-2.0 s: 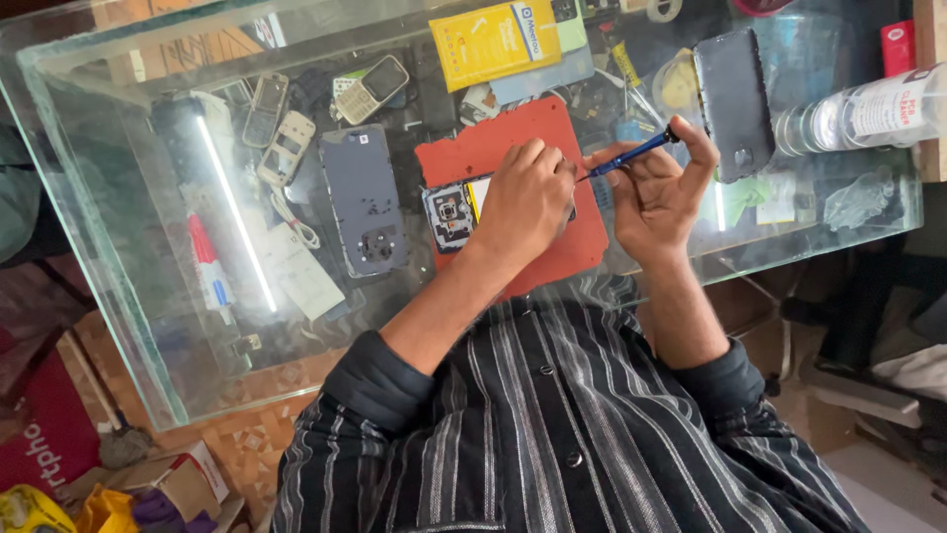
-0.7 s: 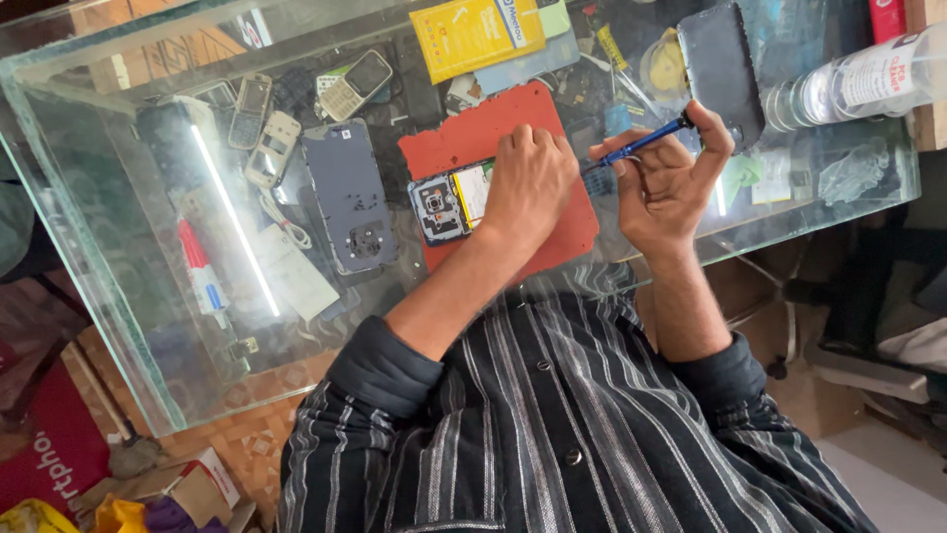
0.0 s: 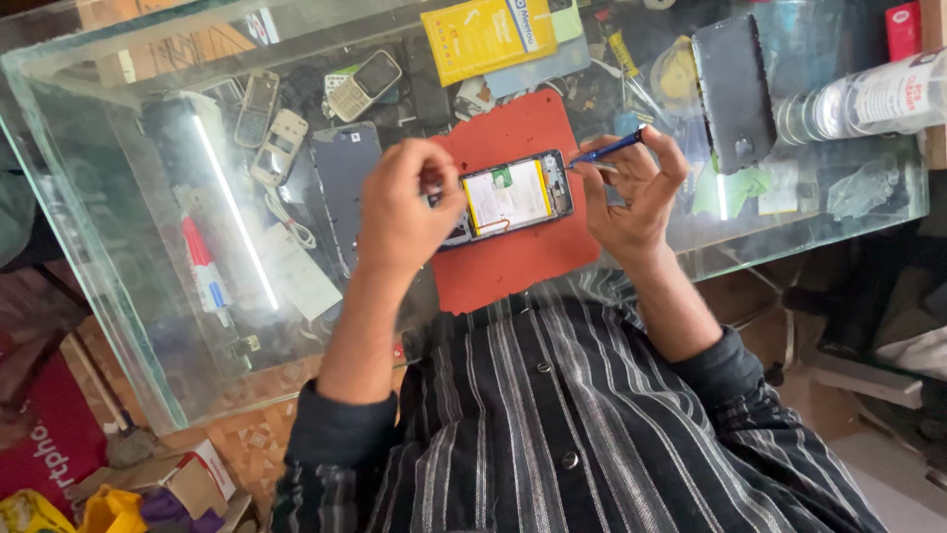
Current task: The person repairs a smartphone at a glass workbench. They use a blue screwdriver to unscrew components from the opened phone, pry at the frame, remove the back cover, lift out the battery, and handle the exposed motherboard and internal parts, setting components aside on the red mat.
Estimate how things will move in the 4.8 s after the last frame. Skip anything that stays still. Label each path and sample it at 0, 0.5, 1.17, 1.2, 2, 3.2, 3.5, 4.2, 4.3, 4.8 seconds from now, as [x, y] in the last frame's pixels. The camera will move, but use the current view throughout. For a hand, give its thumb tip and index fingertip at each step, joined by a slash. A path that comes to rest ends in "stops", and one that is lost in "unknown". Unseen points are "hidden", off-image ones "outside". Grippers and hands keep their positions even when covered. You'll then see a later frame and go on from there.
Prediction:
blue screwdriver: [610, 148] [566, 167] [570, 165] [574, 160] [580, 162] [603, 134] [603, 138] [646, 101] stops
left hand: [451, 176]/[440, 168] [346, 225]/[332, 215] [398, 211]/[397, 199] [409, 210]/[410, 199] [556, 234]/[558, 187] [554, 228]/[550, 182] [553, 227]/[551, 183] [548, 172]/[549, 154] [552, 158]/[546, 161] [558, 148]/[554, 154]
right hand: [588, 166]/[646, 132] [565, 172]/[584, 165] [569, 174]/[590, 144] [566, 174]/[589, 141] [579, 169]/[595, 145] [586, 150]/[640, 115] [586, 148]/[633, 126] [627, 102]/[700, 57] [628, 100]/[701, 56] [618, 111]/[691, 64]

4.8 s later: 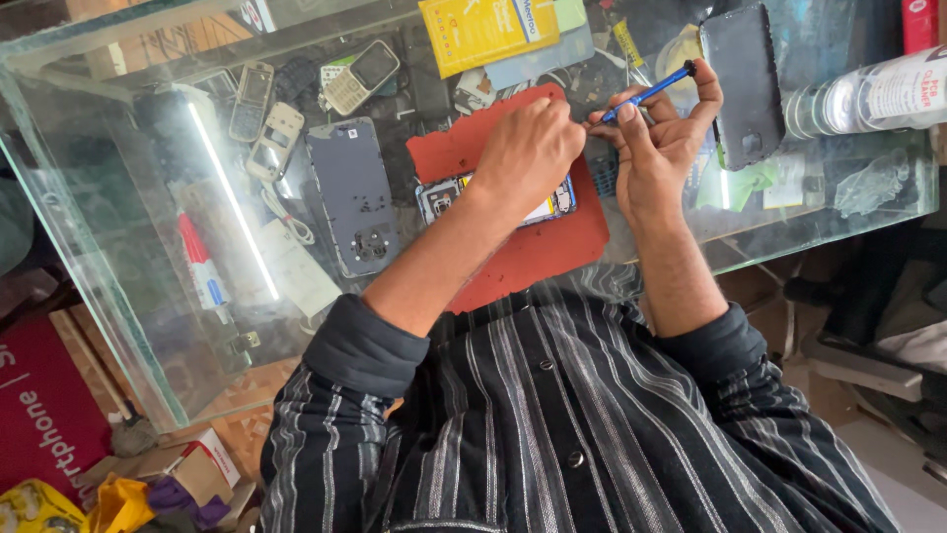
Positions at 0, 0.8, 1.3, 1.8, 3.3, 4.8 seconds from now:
blue screwdriver: [647, 93] [647, 94] [611, 151] [610, 147] [554, 150] [582, 143]
left hand: [560, 141]/[556, 148] [562, 151]/[555, 159] [549, 158]/[548, 128] [524, 106]/[507, 106] [520, 165]/[531, 147] [534, 152]/[525, 147]
right hand: [622, 104]/[698, 55] [626, 100]/[696, 55] [596, 165]/[647, 106] [595, 162]/[647, 105] [547, 165]/[588, 145] [556, 135]/[578, 106]

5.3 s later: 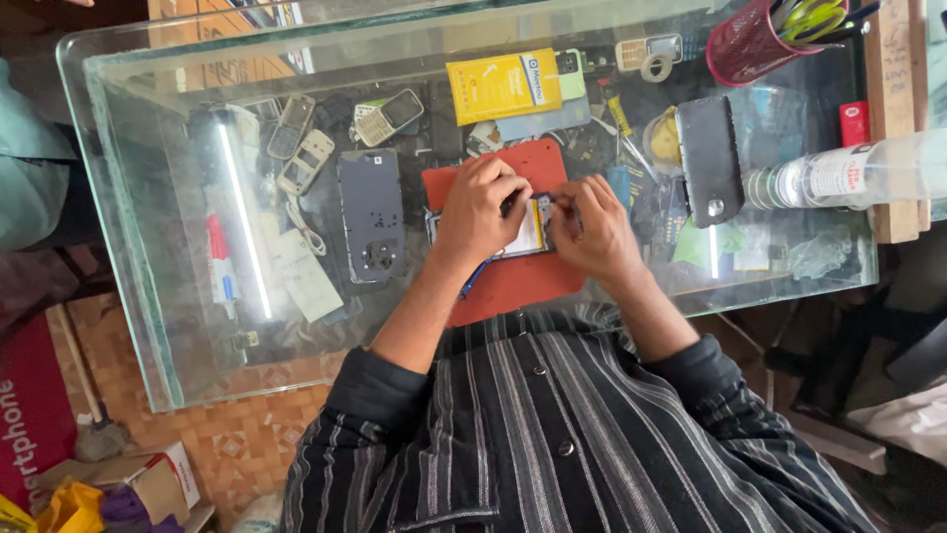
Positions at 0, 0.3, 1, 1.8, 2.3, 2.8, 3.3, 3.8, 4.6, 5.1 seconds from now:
blue screwdriver: [476, 275] [476, 275] [476, 275] [476, 275] [476, 275] [476, 275] [488, 260] [484, 252] [386, 284] [488, 330]
left hand: [527, 193]/[522, 190] [508, 201]/[520, 189] [509, 205]/[522, 188] [457, 215]/[453, 214] [372, 228]/[365, 220] [359, 225]/[364, 212] [490, 290]/[464, 277] [482, 281]/[464, 280] [400, 303]/[393, 295] [497, 313]/[498, 310]
right hand: [557, 207]/[558, 191] [545, 205]/[550, 203] [546, 200]/[563, 191] [556, 215]/[562, 207] [558, 228]/[560, 228] [548, 215]/[554, 215] [563, 210]/[565, 209] [578, 258]/[580, 247] [424, 233]/[429, 224] [514, 299]/[493, 280]

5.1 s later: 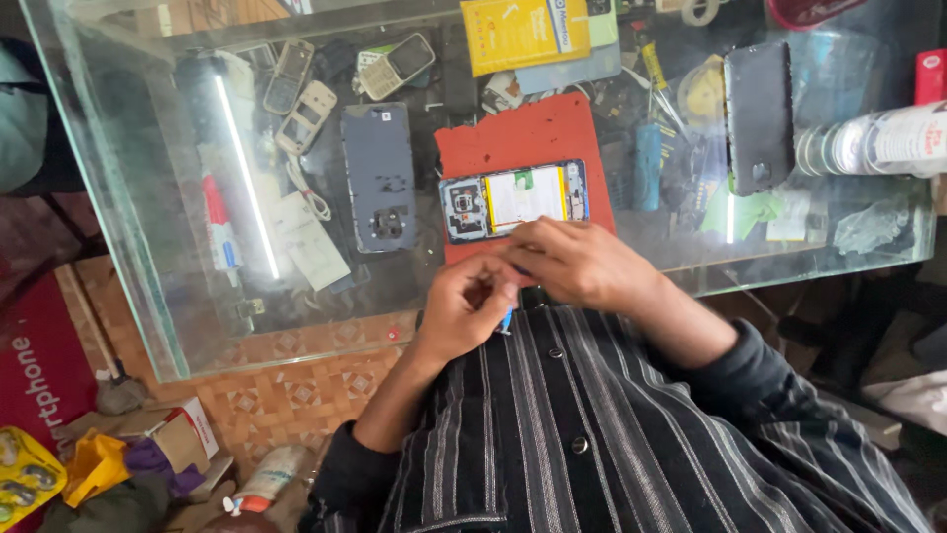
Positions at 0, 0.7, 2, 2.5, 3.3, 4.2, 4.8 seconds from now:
blue screwdriver: [507, 308] [642, 189] [617, 123] [618, 103] [668, 140] stops
opened smartphone: [513, 201] [511, 205] [512, 207] [511, 207] [525, 192] [499, 206] [486, 202]
left hand: [513, 285]/[514, 282] [506, 251]/[485, 177] [506, 251]/[489, 181] [506, 251]/[487, 175] [487, 207]/[503, 177] [471, 163]/[485, 181] [482, 168]/[477, 172]
right hand: [533, 272]/[510, 251] [619, 199]/[684, 172] [584, 142]/[656, 94] [598, 124]/[642, 46] [544, 209]/[518, 187] [562, 262]/[543, 239] [561, 253]/[550, 235]

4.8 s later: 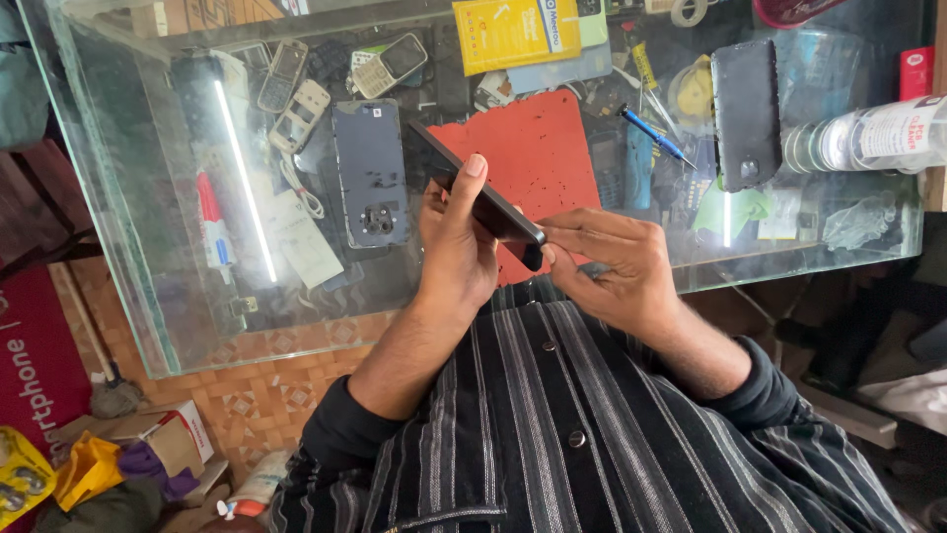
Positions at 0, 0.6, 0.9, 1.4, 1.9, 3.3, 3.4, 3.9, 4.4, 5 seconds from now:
opened smartphone: [476, 197] [445, 187] [439, 188] [418, 180] [422, 180] [423, 173] [423, 174] [356, 176] [261, 241] [298, 224]
SIM card tray: hidden hidden hidden hidden hidden [509, 205] [510, 208] [489, 199] [384, 180] [374, 177]
left hand: [472, 163]/[468, 168] [455, 177]/[395, 160] [447, 173]/[392, 162] [418, 156]/[370, 147] [421, 157]/[382, 150] [428, 147]/[374, 140] [430, 146]/[373, 137] [350, 143]/[318, 144] [216, 225]/[247, 224] [260, 206]/[280, 208]
right hand: [550, 248]/[540, 230] [556, 207]/[566, 200] [544, 206]/[555, 196] [516, 203]/[528, 185] [516, 201]/[529, 199] [512, 217]/[513, 209] [515, 217]/[519, 212] [503, 196]/[505, 203] [407, 181]/[412, 175] [474, 210]/[471, 203]

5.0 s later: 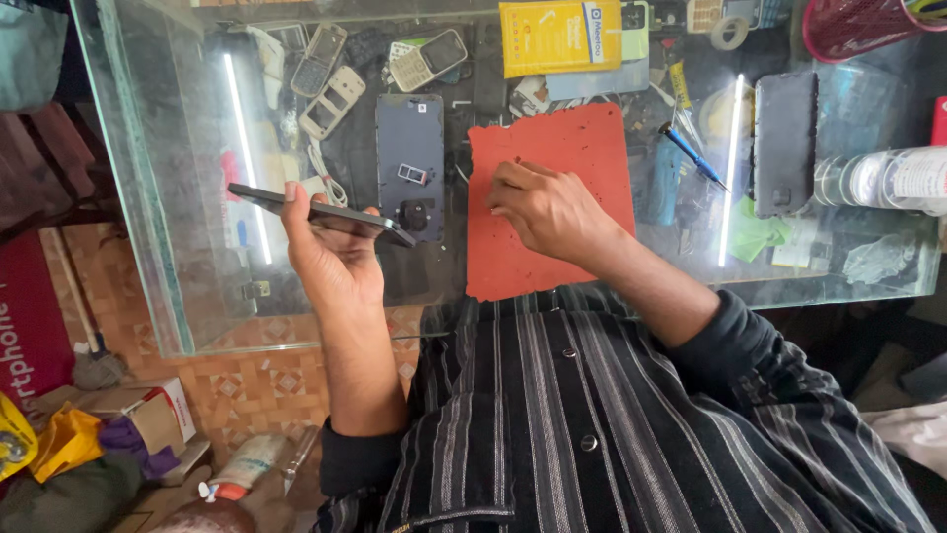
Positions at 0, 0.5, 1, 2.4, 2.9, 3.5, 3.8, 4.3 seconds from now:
opened smartphone: [323, 213] [329, 214] [472, 190] [523, 174] [564, 192] [594, 223] [605, 241] [628, 273]
left hand: [287, 192]/[305, 195] [286, 190]/[307, 197] [447, 158]/[465, 165] [572, 170]/[515, 113] [594, 210]/[548, 121] [603, 256]/[593, 159] [609, 282]/[624, 176] [605, 315]/[653, 216]
right hand: [499, 214]/[497, 207] [436, 203]/[435, 192] [546, 229]/[527, 203] [572, 238]/[572, 218] [604, 198]/[612, 155] [637, 232]/[625, 200] [640, 233]/[637, 206] [662, 261]/[663, 245]

